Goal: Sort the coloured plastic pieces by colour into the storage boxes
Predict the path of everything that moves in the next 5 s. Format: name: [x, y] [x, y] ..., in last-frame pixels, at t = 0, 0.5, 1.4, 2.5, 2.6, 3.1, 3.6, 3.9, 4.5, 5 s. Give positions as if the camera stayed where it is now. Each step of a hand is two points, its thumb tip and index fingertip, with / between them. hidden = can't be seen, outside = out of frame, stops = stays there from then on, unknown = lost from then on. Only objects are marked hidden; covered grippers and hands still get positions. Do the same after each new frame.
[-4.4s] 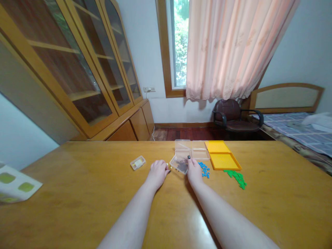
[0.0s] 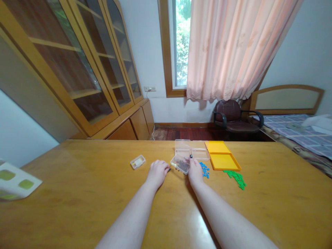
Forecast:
small yellow plastic piece: hidden hidden hidden hidden [158, 164] [165, 161] hidden hidden hidden hidden
left hand: [169, 169]/[169, 169] [168, 170]/[167, 170] [157, 161]/[159, 159] [156, 166]/[157, 167] [156, 165]/[157, 166] [163, 164]/[165, 160] [157, 166]/[160, 164] [154, 165]/[157, 164] [155, 165]/[155, 165] [155, 165]/[155, 166]

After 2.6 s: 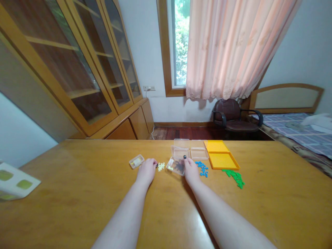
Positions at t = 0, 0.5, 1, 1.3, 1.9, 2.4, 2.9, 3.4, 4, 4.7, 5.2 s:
small yellow plastic piece: [157, 164] [164, 160] hidden hidden hidden hidden hidden hidden hidden hidden hidden
left hand: [155, 164]/[156, 165] [162, 163]/[164, 160] [156, 165]/[159, 164] [153, 165]/[156, 163] [154, 165]/[154, 165] [154, 165]/[154, 166] [159, 164]/[162, 160] [154, 166]/[159, 164] [154, 164]/[154, 166] [165, 164]/[168, 161] [160, 168]/[160, 167]

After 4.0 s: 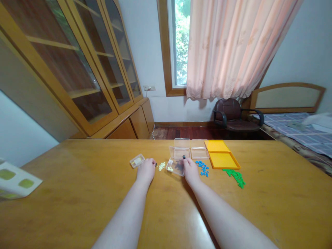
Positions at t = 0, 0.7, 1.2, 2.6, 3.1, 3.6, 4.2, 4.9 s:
left hand: [154, 164]/[154, 165] [165, 164]/[168, 161] [161, 168]/[161, 166] [168, 164]/[169, 164] [162, 166]/[164, 165] [161, 167]/[161, 168] [164, 169]/[164, 169] [161, 162]/[162, 162]

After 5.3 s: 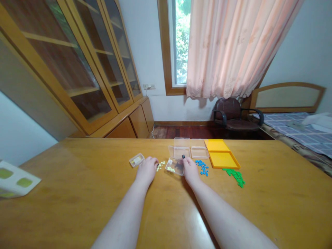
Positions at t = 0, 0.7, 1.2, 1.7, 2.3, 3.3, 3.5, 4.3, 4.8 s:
left hand: [156, 164]/[157, 164] [159, 167]/[159, 167] [159, 167]/[160, 167] [159, 168]/[160, 167] [159, 169]/[160, 167] [151, 168]/[152, 168] [152, 174]/[151, 172] [156, 164]/[157, 166] [151, 166]/[152, 166]

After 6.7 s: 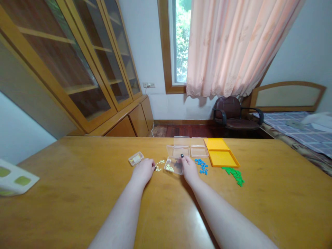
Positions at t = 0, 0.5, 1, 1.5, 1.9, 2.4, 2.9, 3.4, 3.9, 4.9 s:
left hand: [154, 167]/[154, 168] [152, 163]/[153, 164] [161, 163]/[163, 156] [153, 167]/[155, 167] [154, 166]/[155, 167] [154, 168]/[154, 168] [154, 166]/[154, 168] [158, 164]/[160, 164] [158, 170]/[158, 171] [159, 168]/[160, 167]

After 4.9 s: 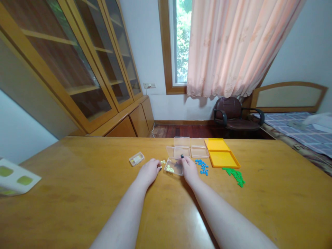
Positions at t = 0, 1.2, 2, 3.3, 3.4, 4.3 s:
small yellow plastic piece: hidden [158, 166] [166, 160] hidden hidden hidden
left hand: [159, 168]/[160, 168] [157, 166]/[156, 166] [163, 162]/[164, 159] [161, 163]/[162, 164] [162, 162]/[163, 161] [162, 165]/[164, 165]

